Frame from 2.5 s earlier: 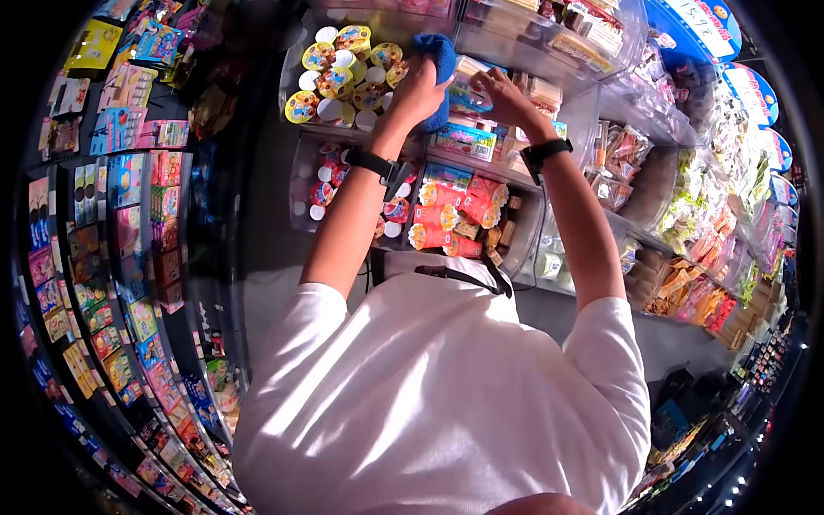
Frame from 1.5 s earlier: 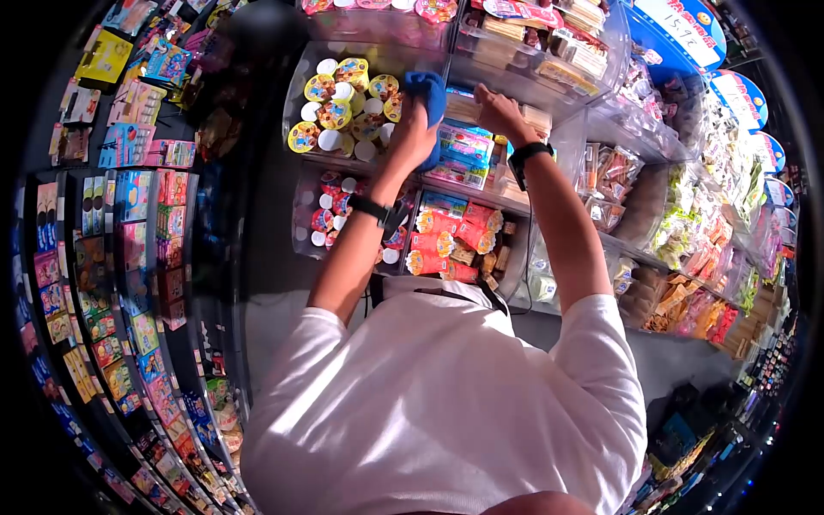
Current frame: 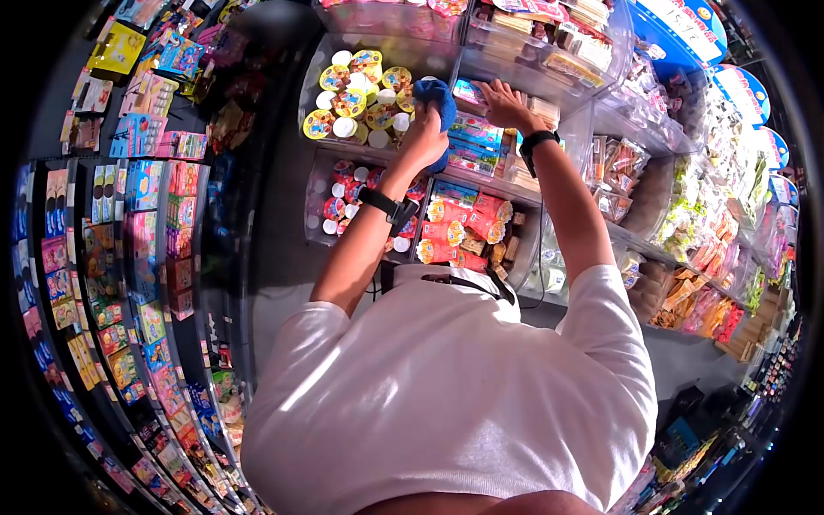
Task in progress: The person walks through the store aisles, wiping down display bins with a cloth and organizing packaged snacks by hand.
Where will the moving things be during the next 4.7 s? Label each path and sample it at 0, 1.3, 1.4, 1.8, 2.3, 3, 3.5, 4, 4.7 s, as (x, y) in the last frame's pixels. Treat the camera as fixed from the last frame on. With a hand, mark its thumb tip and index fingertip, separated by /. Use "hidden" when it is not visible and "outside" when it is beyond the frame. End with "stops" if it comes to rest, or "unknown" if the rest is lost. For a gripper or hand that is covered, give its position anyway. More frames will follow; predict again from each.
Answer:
blue cleaning cloth: (435, 102) (442, 82) (437, 95) (435, 113) (429, 123) (428, 124) (430, 124) (438, 97) (440, 94)
yellow snack pack: hidden (532, 109) (531, 109) (531, 110) (529, 113) (531, 114) (542, 128) stops
left hand: (440, 128)/(435, 105) (450, 111)/(441, 89) (447, 127)/(436, 100) (442, 139)/(434, 118) (437, 146)/(430, 122) (434, 151)/(428, 127) (441, 155)/(434, 137) (447, 119)/(438, 101) (446, 115)/(440, 101)
right hand: (489, 109)/(476, 83) (543, 117)/(544, 97) (543, 115)/(542, 100) (533, 125)/(545, 97) (531, 130)/(532, 107) (535, 130)/(540, 112) (534, 161)/(532, 141) (537, 172)/(532, 142) (530, 187)/(528, 168)

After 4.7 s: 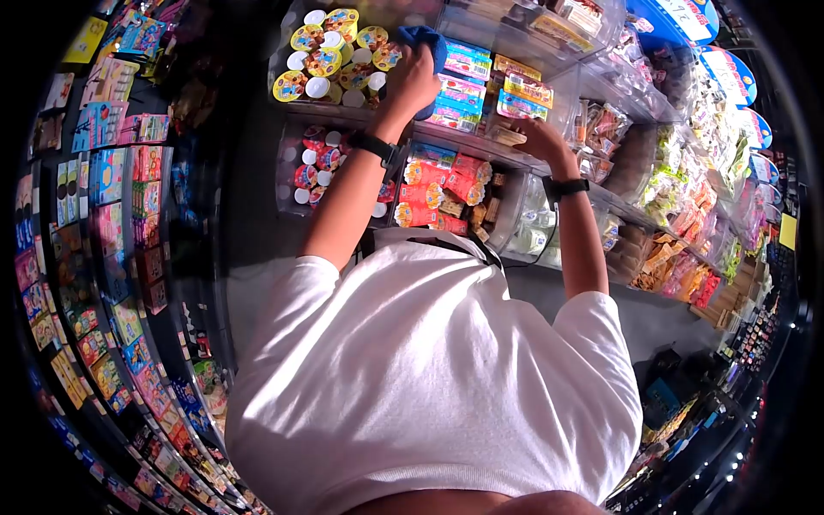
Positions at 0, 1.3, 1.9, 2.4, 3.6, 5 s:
blue cleaning cloth: (424, 50) (426, 45) (448, 66) (571, 164) (580, 119) (555, 138)
orange-yellow snack pack: (510, 134) (516, 123) (526, 130) (526, 130) hidden hidden
left hand: (429, 71)/(424, 57) (432, 66)/(424, 52) (496, 98)/(473, 96) (531, 169)/(532, 152) (510, 106)/(532, 91) (523, 111)/(492, 78)
right hand: (514, 147)/(512, 128) (511, 135)/(519, 132) (491, 185)/(533, 141) (589, 172)/(605, 149) (568, 138)/(573, 130) (555, 150)/(572, 144)

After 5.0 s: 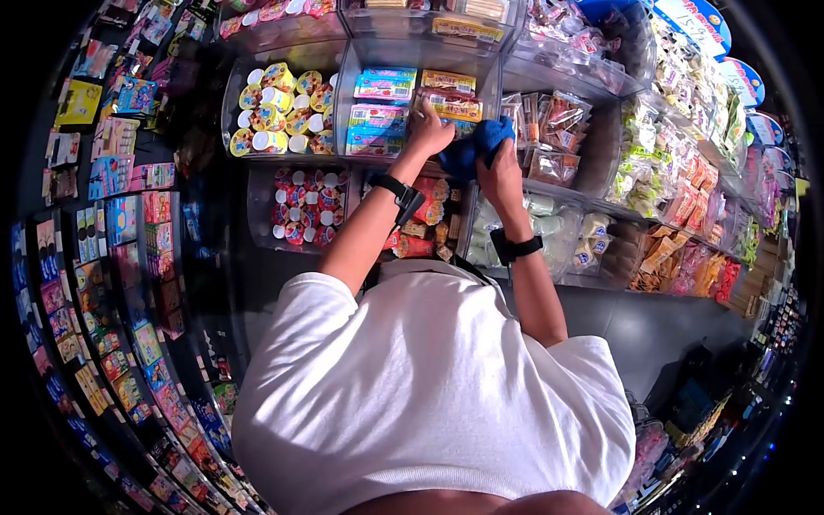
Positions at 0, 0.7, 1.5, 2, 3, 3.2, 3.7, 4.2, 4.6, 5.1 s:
blue cleaning cloth: (479, 143) (480, 139) (478, 126) (478, 127) (479, 121) (479, 121) (482, 108) (484, 101) (476, 140) (477, 201)
left hand: (454, 122)/(419, 96) (454, 126)/(408, 104) (449, 124)/(420, 104) (452, 114)/(420, 96) (459, 88)/(433, 79) (458, 88)/(430, 80) (453, 89)/(442, 80) (485, 147)/(483, 103) (470, 182)/(486, 146) (458, 231)/(477, 210)
right hand: (482, 155)/(500, 145) (486, 144)/(501, 135) (486, 124)/(505, 114) (485, 125)/(506, 112) (483, 118)/(506, 104) (484, 119)/(507, 103) (488, 112)/(505, 89) (486, 102)/(510, 97) (488, 148)/(504, 150) (481, 221)/(492, 217)

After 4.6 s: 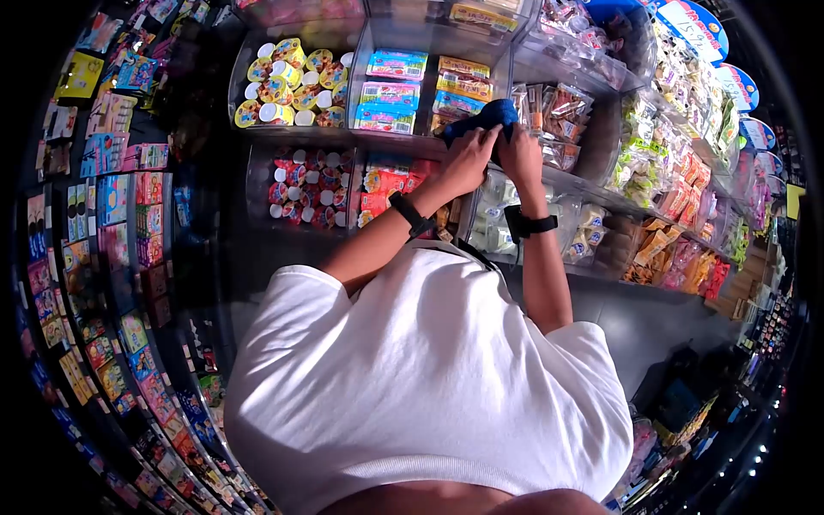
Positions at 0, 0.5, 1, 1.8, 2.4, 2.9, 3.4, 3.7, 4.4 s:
blue cleaning cloth: (488, 120) (484, 181) (486, 188) (473, 215) (547, 269) (591, 279) (611, 285) (610, 282) (644, 252)
left hand: (481, 160)/(499, 125) (465, 210)/(484, 189) (463, 204)/(467, 175) (444, 250)/(444, 218) (532, 287)/(528, 274) (573, 288)/(589, 266) (594, 289)/(610, 278) (604, 275)/(610, 266) (631, 254)/(641, 244)
right hand: (499, 129)/(513, 132) (488, 199)/(498, 197) (478, 211)/(484, 194) (464, 253)/(461, 235) (556, 297)/(555, 287) (578, 295)/(590, 279) (600, 304)/(608, 289) (613, 295)/(623, 281) (638, 272)/(641, 265)

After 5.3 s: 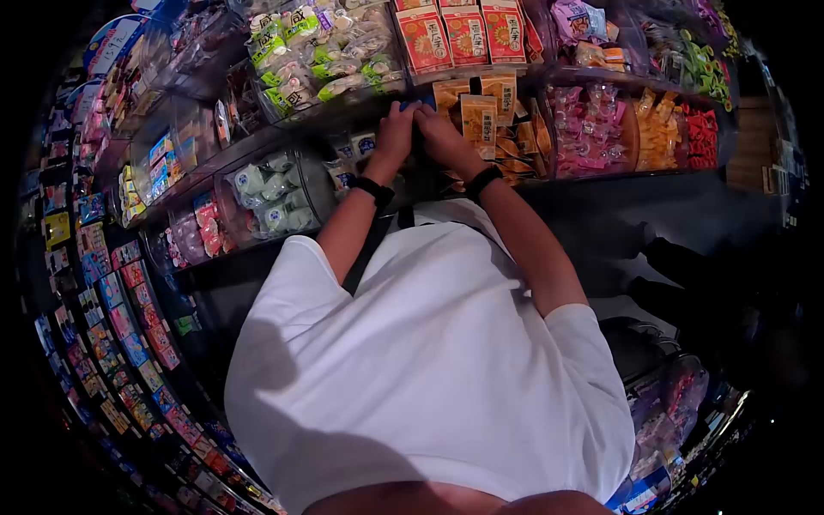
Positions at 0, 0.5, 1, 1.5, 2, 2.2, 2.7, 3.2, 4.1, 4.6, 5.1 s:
blue cleaning cloth: (413, 113) (427, 162) (426, 135) (424, 143) (536, 87) (559, 34) outside (550, 20) (659, 75) (649, 36) (629, 3)
left hand: (405, 120)/(420, 102) (410, 181)/(427, 160) (411, 147)/(428, 117) (415, 161)/(427, 130) (534, 133)/(511, 89) (572, 91)/(553, 53) (564, 14)/outside (568, 55)/(561, 39) (647, 83)/(640, 80) (673, 48)/(639, 28) (636, 11)/outside
right hand: (426, 133)/(413, 115) (439, 190)/(436, 180) (431, 165)/(429, 142) (443, 172)/(428, 141) (559, 86)/(557, 60) (579, 42)/(581, 20) outside (557, 22)/(553, 12) (667, 78)/(676, 75) (646, 47)/(647, 40) (633, 18)/(633, 15)

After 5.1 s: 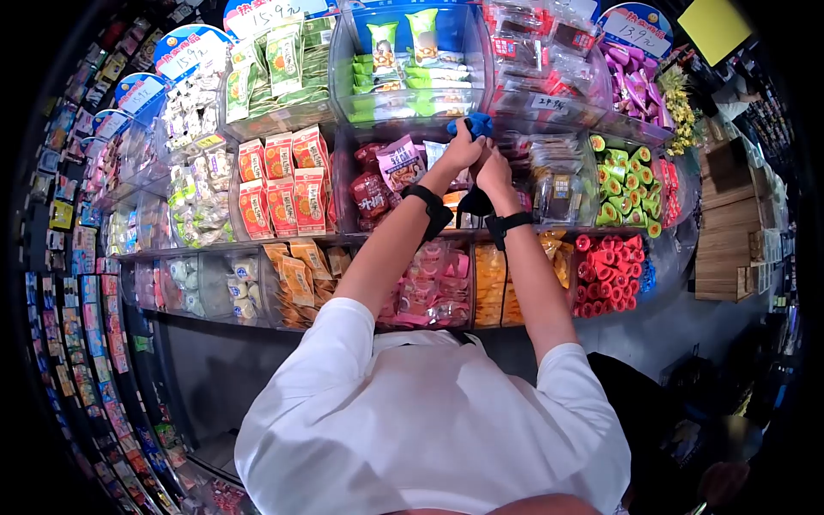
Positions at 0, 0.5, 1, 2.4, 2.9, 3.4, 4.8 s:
blue cleaning cloth: (475, 129) (481, 157) (372, 297) (327, 345) (411, 346) (470, 270) (475, 353)
left hand: (483, 138)/(464, 119) (484, 164)/(468, 148) (353, 292)/(362, 263) (322, 342)/(331, 333) (390, 352)/(404, 339) (467, 287)/(462, 265) (470, 342)/(466, 344)
right hand: (473, 151)/(482, 144) (477, 191)/(478, 177) (612, 451)/(675, 430) (283, 385)/(271, 371) (427, 348)/(419, 329) (467, 261)/(470, 244) (496, 355)/(490, 343)

